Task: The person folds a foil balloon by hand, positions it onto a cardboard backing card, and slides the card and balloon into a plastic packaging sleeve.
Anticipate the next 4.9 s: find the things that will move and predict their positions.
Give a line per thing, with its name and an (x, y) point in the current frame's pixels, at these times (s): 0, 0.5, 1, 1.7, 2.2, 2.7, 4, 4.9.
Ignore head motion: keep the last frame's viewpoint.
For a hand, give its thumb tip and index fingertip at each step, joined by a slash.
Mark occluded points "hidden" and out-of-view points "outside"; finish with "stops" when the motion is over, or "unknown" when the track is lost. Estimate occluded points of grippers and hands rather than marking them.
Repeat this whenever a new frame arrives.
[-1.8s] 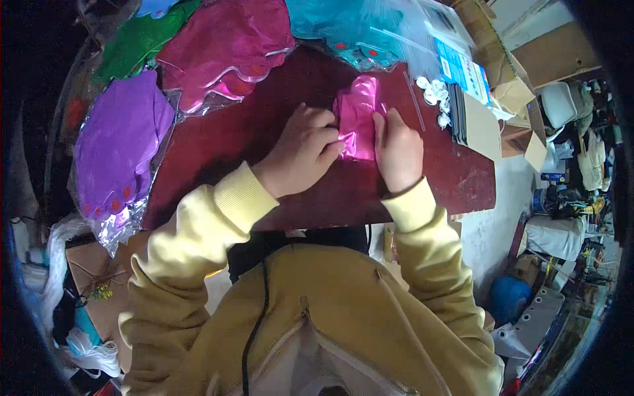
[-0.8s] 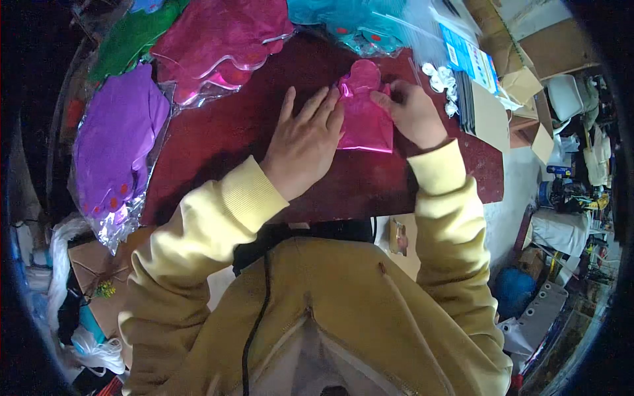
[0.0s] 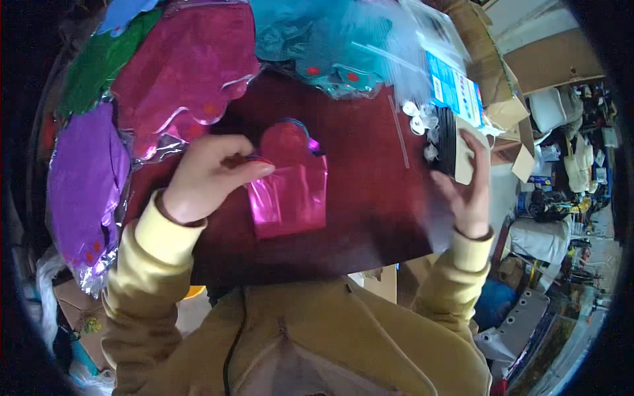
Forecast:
pink foil balloon: (288, 184) (289, 182) (239, 143) (273, 189) (263, 185) (271, 208) (267, 218) (267, 207)
cardboard backing card with blue flap: (470, 150) (469, 156) (421, 198) (404, 195) (341, 208) (267, 207) stops
left hand: (268, 169)/(254, 169) (267, 168)/(258, 171) (180, 118)/(183, 117) (246, 178)/(240, 177) (216, 165)/(219, 159) (251, 192)/(245, 192) (231, 209)/(229, 204) (260, 252)/(260, 225)
right hand: (442, 168)/(460, 140) (453, 189)/(462, 173) (369, 243)/(368, 233) (403, 180)/(414, 147) (279, 246)/(273, 211) (301, 170)/(286, 158) (304, 195)/(289, 182) (290, 243)/(273, 219)

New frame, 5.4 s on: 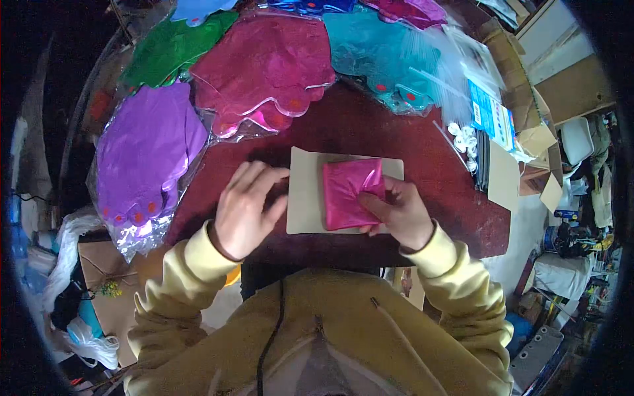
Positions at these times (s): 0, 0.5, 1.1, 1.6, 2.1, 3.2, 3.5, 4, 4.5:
pink foil balloon: (354, 193) (340, 195) (333, 199) (331, 196) (338, 193) (339, 158) (348, 171) (343, 166) (337, 160)
cardboard backing card with blue flap: (345, 192) (350, 193) (348, 196) (346, 195) (350, 197) (353, 158) stops
left hand: (277, 195)/(282, 168) (320, 209)/(326, 172) (298, 203)/(317, 167) (306, 207)/(319, 172) (315, 191)/(307, 164) (316, 156)/(317, 147) (321, 158)/(325, 148) (321, 161)/(325, 150) (315, 158)/(316, 147)
right hand: (364, 196)/(358, 191) (340, 195)/(332, 197) (346, 215)/(335, 172) (341, 210)/(338, 166) (327, 254)/(325, 198) (461, 154)/(463, 146) (357, 173)/(349, 159) (368, 157)/(356, 144) (389, 151)/(377, 136)

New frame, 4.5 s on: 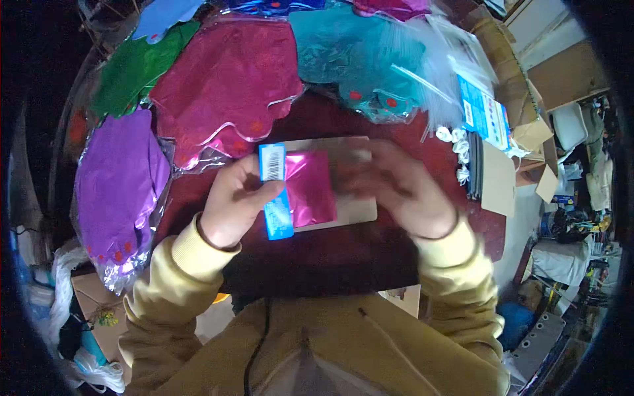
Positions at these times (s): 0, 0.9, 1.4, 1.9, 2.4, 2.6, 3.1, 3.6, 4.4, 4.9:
pink foil balloon: (307, 188) (300, 177) (151, 201) (166, 225) (198, 255) (191, 248) (208, 234) (231, 227) (256, 232) (265, 228)
cardboard backing card with blue flap: (320, 185) (310, 169) (170, 182) (183, 210) (212, 248) (204, 237) (219, 225) (246, 222) (272, 233) (286, 234)
clear plastic packaging sleeve: hidden (517, 19) (320, 211) (337, 188) (338, 202) (342, 210) (342, 211) (340, 207) (322, 233) (330, 242)
left hand: (281, 189)/(282, 175) (267, 180)/(267, 160) (126, 216)/(122, 194) (141, 235)/(135, 213) (172, 259)/(171, 238) (166, 253)/(162, 236) (182, 237)/(178, 225) (207, 232)/(201, 225) (236, 225)/(226, 228) (249, 216)/(235, 216)
right hand: (364, 179)/(349, 161) (512, 30)/(516, 28) (325, 236)/(304, 212) (351, 195)/(356, 176) (330, 235)/(304, 217) (311, 209)/(285, 187) (312, 216)/(290, 214) (320, 224)/(306, 217) (298, 239)/(290, 235) (310, 234)/(302, 230)

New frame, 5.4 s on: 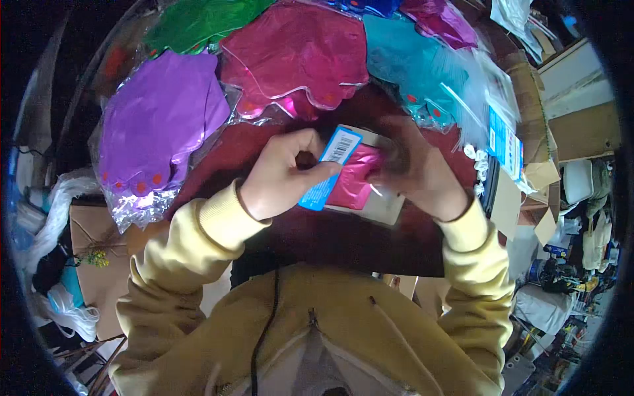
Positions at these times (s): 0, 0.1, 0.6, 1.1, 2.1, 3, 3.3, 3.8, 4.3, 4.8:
pink foil balloon: (353, 177) (362, 170) (363, 166) (364, 170) (391, 184) (396, 198) (388, 195) (384, 203) (385, 211) (370, 185)
cardboard backing card with blue flap: (361, 180) (373, 176) (371, 166) (373, 170) (395, 183) (403, 197) (394, 193) (393, 204) (396, 208) (382, 178)
clear plastic packaging sleeve: (384, 194) (395, 188) (379, 162) (368, 163) (387, 175) (397, 186) (389, 184) (391, 196) (403, 212) (393, 186)
left hand: (337, 170)/(319, 168) (342, 153)/(324, 152) (346, 148)/(334, 145) (348, 159)/(345, 147) (359, 184)/(360, 176) (365, 210)/(365, 204) (356, 219)/(355, 213) (359, 209)/(365, 196) (349, 190)/(337, 190) (336, 192)/(325, 195)
right hand: (378, 166)/(388, 145) (386, 172)/(395, 153) (367, 156)/(387, 140) (368, 159)/(380, 138) (387, 163)/(379, 148) (393, 174)/(386, 158) (385, 176)/(380, 163) (376, 186)/(379, 169) (369, 199)/(367, 176) (414, 139)/(412, 119)

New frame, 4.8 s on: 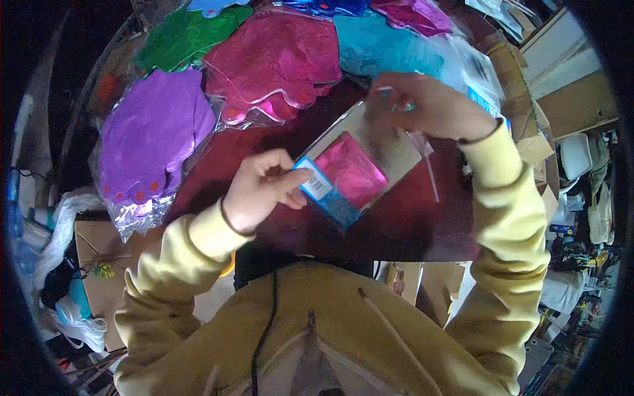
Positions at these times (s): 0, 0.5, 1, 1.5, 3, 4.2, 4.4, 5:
pink foil balloon: (349, 171) (359, 198) (352, 169) stops
cardboard backing card with blue flap: (359, 163) (351, 187) (348, 161) stops
clear plastic packaging sleeve: (360, 163) (350, 186) (350, 168) stops
thin clear plastic straw: (431, 172) (431, 172) (431, 172) (431, 172) (387, 237) (387, 176) (384, 172) (383, 169)
left hand: (315, 180)/(306, 185) (335, 234)/(360, 208) (335, 232)/(362, 194) (344, 229)/(377, 192) (367, 203)/(374, 182) (364, 203)/(378, 184) stops
right hand: (384, 123)/(382, 104) (338, 145)/(336, 135) (372, 260)/(362, 244) (364, 264)/(356, 243) (390, 279)/(398, 273) (394, 204)/(402, 192) (389, 205)/(395, 194) (388, 200)/(393, 187)

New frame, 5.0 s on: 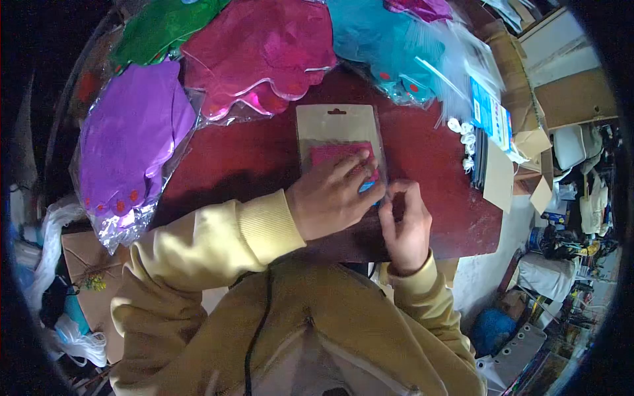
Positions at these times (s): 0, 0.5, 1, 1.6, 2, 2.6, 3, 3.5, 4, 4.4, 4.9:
pink foil balloon: (342, 161) (342, 161) (342, 161) (342, 161) (342, 161) (342, 161) (342, 161) (342, 161) (341, 189) (343, 183) (335, 181)
cardboard backing card with blue flap: (340, 152) (340, 152) (340, 152) (340, 152) (340, 152) (340, 152) (340, 152) (340, 152) (339, 178) (339, 173) (331, 172)
clear plastic packaging sleeve: (341, 157) (341, 157) (341, 157) (341, 157) (341, 157) (341, 157) (341, 157) (341, 157) (337, 183) (337, 178) (328, 177)
left hand: (360, 207)/(374, 183) (361, 250)/(380, 219) (305, 343)/(313, 313) (302, 350)/(307, 333) (293, 299)/(292, 278) (277, 320)/(283, 308) (286, 306)/(289, 294) (315, 231)/(327, 202) (333, 255)/(356, 229) (333, 236)/(354, 218) (333, 236)/(353, 216)
right hand: (388, 201)/(394, 187) (416, 208)/(423, 190) (348, 353)/(328, 344) (355, 314)/(348, 307) (359, 327)/(348, 317) (347, 338)/(336, 330) (359, 326)/(347, 308) (431, 207)/(422, 188) (393, 229)/(374, 203) (401, 236)/(399, 221) (388, 205)/(383, 207)

